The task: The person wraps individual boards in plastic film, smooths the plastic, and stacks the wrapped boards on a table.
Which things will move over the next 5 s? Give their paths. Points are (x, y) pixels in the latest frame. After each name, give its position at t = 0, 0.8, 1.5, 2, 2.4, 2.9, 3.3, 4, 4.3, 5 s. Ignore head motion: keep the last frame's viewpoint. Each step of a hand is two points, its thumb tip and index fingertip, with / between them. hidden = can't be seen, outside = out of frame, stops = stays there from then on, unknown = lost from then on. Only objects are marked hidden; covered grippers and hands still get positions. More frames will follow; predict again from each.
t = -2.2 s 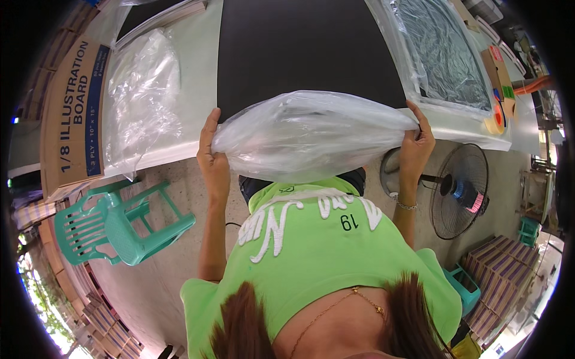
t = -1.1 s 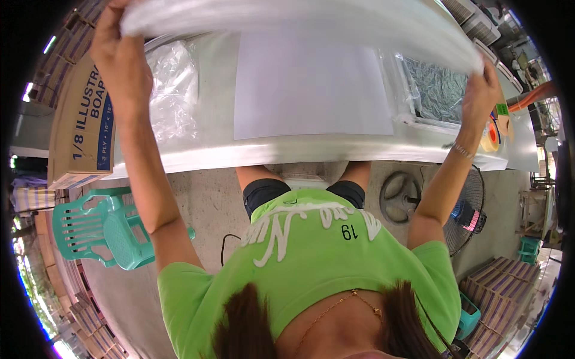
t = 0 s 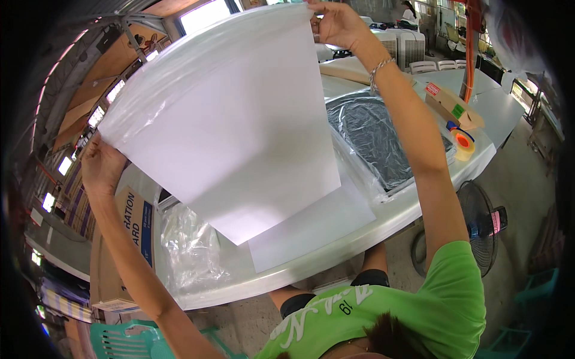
black-and-white illustration board: (241, 126) (236, 128) (240, 145) (248, 140) (283, 189) (292, 219) (296, 219) (299, 226) (302, 228) (307, 228)
clear plastic sleeve: (202, 54) (225, 112) (229, 122) (233, 118) (273, 157) (288, 206) (293, 205) (299, 226) (302, 228) (307, 228)
left hand: (97, 138)/(106, 120) (191, 210)/(190, 196) (200, 224)/(184, 209) (213, 229)/(200, 214) (226, 246)/(222, 233) (244, 286)/(243, 278) (241, 267)/(242, 260) (265, 312)/(262, 295) (261, 315)/(257, 304) (270, 316)/(261, 308)
right hand: (314, 5)/(298, 0) (328, 115)/(323, 102) (324, 142)/(332, 109) (340, 138)/(350, 111) (360, 157)/(367, 160) (386, 243)/(382, 234) (389, 234)/(385, 224) (395, 264)/(384, 254) (397, 271)/(388, 264) (390, 258)/(391, 249)

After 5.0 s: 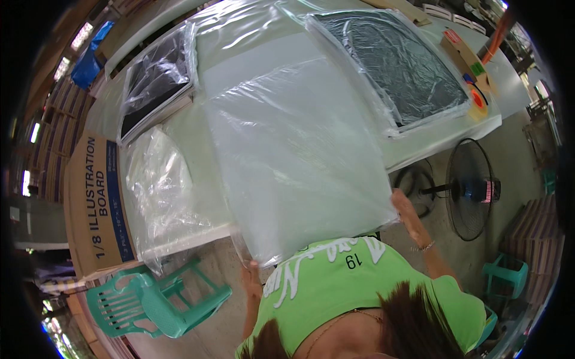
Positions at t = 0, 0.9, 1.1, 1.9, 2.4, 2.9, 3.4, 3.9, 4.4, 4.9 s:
black-and-white illustration board: (299, 157) (390, 59) (397, 63) (379, 63) stops
clear plastic sleeve: (299, 157) (390, 59) (397, 63) (379, 63) stops
crinkled pack of clear plastic sleeves: (162, 190) (162, 190) (162, 190) (162, 190) (150, 181) (154, 175) (155, 171) (152, 177) stops
left hand: (256, 261)/(244, 250) (381, 107)/(367, 95) (401, 118)/(376, 99) (198, 252)/(200, 245) (144, 206)/(145, 197) (164, 197)/(162, 197) (157, 194)/(155, 190) (145, 197)/(144, 193) (152, 197)/(148, 196) (155, 203)/(149, 201)
right hand: (391, 203)/(391, 192) (464, 81)/(466, 81) (453, 99)/(466, 96) (292, 84)/(284, 79) (170, 211)/(158, 210) (176, 187)/(152, 178) (175, 187)/(157, 173) (171, 193)/(152, 178) (162, 190)/(150, 182) (160, 179)/(153, 180)

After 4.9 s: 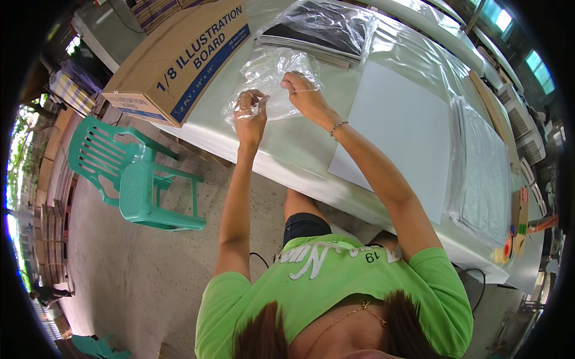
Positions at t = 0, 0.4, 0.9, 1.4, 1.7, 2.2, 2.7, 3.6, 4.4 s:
clear plastic sleeve: hidden hidden hidden hidden hidden (278, 107) (324, 155) (380, 206) (388, 207)
crinkled pack of clear plastic sleeves: (274, 83) (270, 83) (273, 84) (270, 85) (277, 84) (282, 87) (273, 84) (297, 91) (297, 91)
left hand: (265, 100)/(263, 93) (272, 102)/(274, 96) (276, 110)/(275, 103) (278, 110)/(275, 98) (283, 115)/(281, 104) (279, 111)/(280, 99) (275, 107)/(276, 93) (409, 202)/(402, 189) (380, 166)/(371, 168)
right hand: (290, 89)/(284, 84) (282, 97)/(278, 94) (284, 93)/(277, 85) (272, 104)/(266, 100) (284, 113)/(282, 108) (286, 139)/(290, 135) (378, 192)/(372, 198) (454, 192)/(445, 199) (456, 246)/(450, 244)

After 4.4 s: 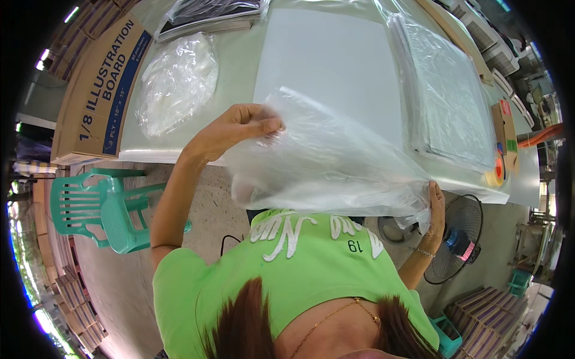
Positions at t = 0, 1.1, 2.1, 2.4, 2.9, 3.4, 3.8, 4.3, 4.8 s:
clear plastic sleeve: (323, 162) (217, 174) (259, 153) (299, 176) (297, 147) (283, 177) (341, 152) (273, 161) (355, 151)
left hand: (278, 126)/(279, 128) (317, 143)/(312, 139) (310, 145)/(316, 120) (273, 85)/(281, 92) (223, 129)/(244, 126) (206, 125)/(228, 117) (231, 144)/(251, 140) (218, 139)/(237, 133) (232, 142)/(253, 136)
right hand: (432, 182)/(424, 181) (325, 145)/(318, 126) (366, 112)/(357, 113) (386, 208)/(362, 214) (387, 159)/(372, 138) (420, 202)/(413, 158) (483, 177)/(480, 138) (382, 163)/(364, 141) (465, 158)/(455, 139)

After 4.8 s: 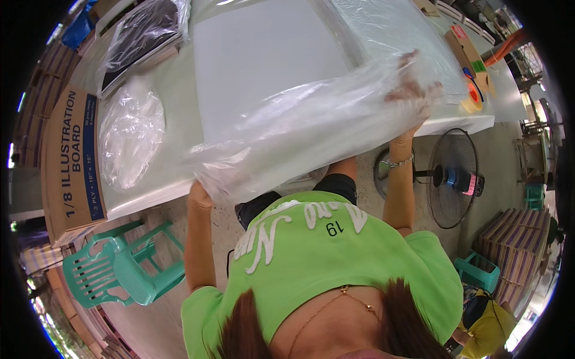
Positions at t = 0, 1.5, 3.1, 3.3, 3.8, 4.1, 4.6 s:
black-and-white illustration board: (274, 58) (268, 94) outside outside outside outside outside
clear plastic sleeve: (310, 130) (294, 160) hidden hidden hidden hidden hidden
left hand: (196, 167)/(214, 153) (218, 189)/(208, 153) unknown
right hand: (428, 93)/(410, 79) (379, 138)/(369, 111) unknown

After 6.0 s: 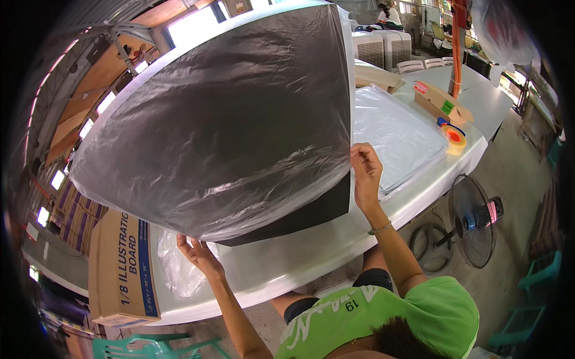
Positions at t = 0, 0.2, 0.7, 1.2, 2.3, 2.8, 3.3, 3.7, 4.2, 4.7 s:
black-and-white illustration board: (238, 130) (237, 134) (255, 139) (245, 139) (297, 237) (296, 237) (295, 238) (294, 234) (290, 226) (331, 155)
clear plastic sleeve: (229, 121) (228, 126) (253, 131) (243, 134) (295, 231) (296, 237) (295, 238) (294, 234) (289, 222) (329, 152)
left hand: (193, 237)/(181, 230) (198, 239)/(178, 235) (215, 239)/(191, 232) (215, 238)/(190, 232) (250, 304)/(249, 295) (254, 323)/(253, 314) (260, 336)/(260, 327) (244, 322)/(251, 315) (275, 316)/(263, 312) (316, 246)/(303, 236)
right hand: (352, 153)/(350, 152) (352, 153)/(350, 152) (338, 202)/(370, 169) (335, 180)/(365, 154) (390, 243)/(379, 228) (402, 260)/(389, 253) (404, 264)/(394, 261) (387, 243)/(381, 249) (371, 245)/(371, 230) (414, 166)/(415, 151)

